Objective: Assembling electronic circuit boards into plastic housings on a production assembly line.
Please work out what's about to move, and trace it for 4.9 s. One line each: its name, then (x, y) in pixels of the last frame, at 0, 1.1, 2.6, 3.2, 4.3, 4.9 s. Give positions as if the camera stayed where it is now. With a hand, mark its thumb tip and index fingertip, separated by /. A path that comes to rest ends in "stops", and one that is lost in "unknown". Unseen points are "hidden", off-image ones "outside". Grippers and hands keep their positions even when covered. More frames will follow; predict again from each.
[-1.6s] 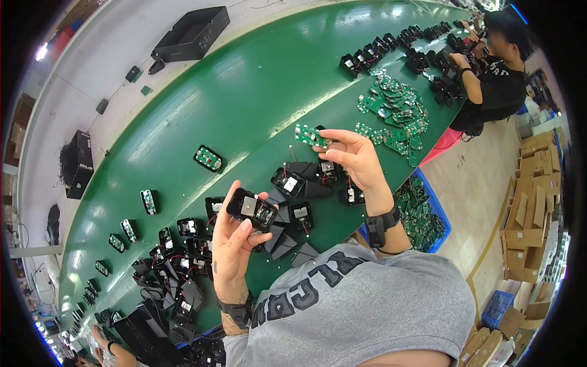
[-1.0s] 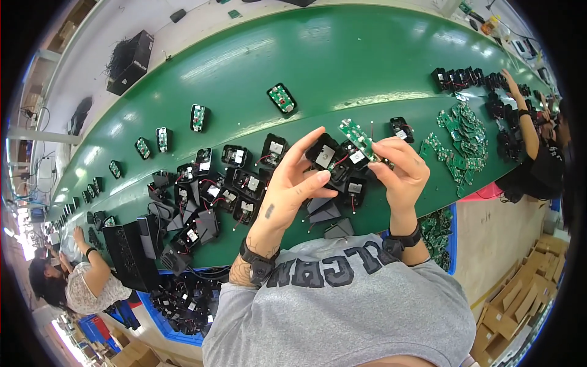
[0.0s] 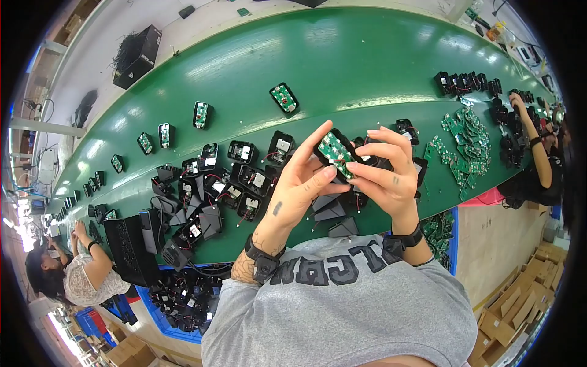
black plastic housing: (337, 155) (342, 167) (348, 171) (340, 168) (336, 165) (327, 161)
green circuit board: (337, 154) (342, 164) (348, 168) (340, 166) (335, 163) (333, 159)
left hand: (336, 169)/(326, 125) (338, 177)/(332, 121) (352, 186)/(347, 131) (345, 183)/(340, 139) (332, 168)/(334, 145) (329, 169)/(323, 145)
right hand: (354, 179)/(353, 164) (347, 158)/(340, 135) (349, 169)/(343, 141) (338, 167)/(334, 142) (349, 159)/(343, 160) (347, 171)/(347, 169)

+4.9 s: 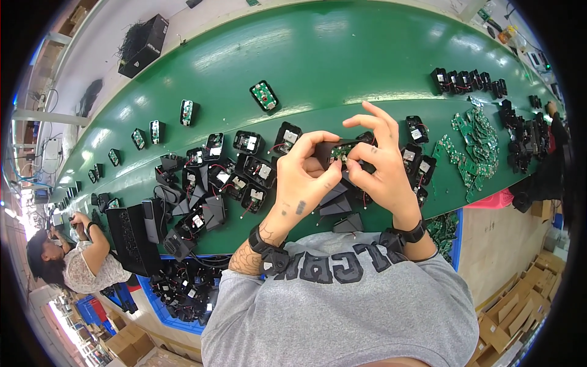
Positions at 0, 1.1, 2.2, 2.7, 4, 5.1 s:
black plastic housing: (336, 154) (347, 167) (341, 151) (334, 127) (273, 86) (273, 86)
green circuit board: (342, 152) (346, 166) (351, 149) hidden (273, 85) (273, 85)
black plastic housing: (287, 139) (287, 139) (287, 139) hidden (291, 136) (340, 158)
left hand: (337, 163)/(332, 138) (334, 157)/(346, 155) (338, 161)/(337, 136) (342, 138)/(332, 113) (282, 138)/(283, 124) (345, 162)/(341, 138)
right hand: (356, 165)/(356, 164) (373, 170)/(361, 160) (361, 160)/(362, 156) (354, 168)/(352, 141) (456, 146)/(462, 139) (385, 188)/(393, 174)

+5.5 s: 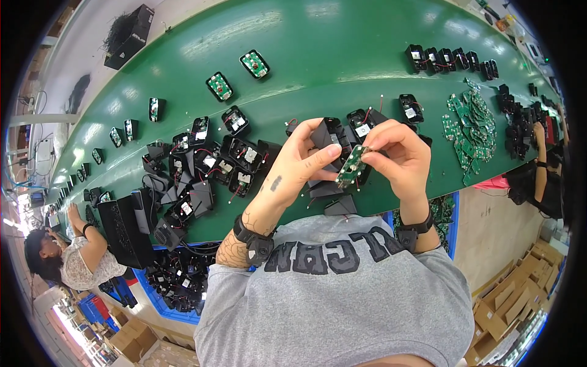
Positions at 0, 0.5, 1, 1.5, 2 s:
black plastic housing: (329, 140) (330, 143) (337, 151) (347, 159) (343, 152)
green circuit board: (352, 166) (359, 157) (366, 152) (353, 161) (346, 151)
left hand: (338, 147)/(331, 122) (338, 149)/(334, 125) (343, 162)/(340, 132) (350, 180)/(347, 123) (361, 173)/(344, 107)
right hand: (362, 161)/(372, 148) (371, 147)/(381, 136) (377, 139)/(386, 130) (360, 146)/(360, 135) (351, 144)/(356, 114)

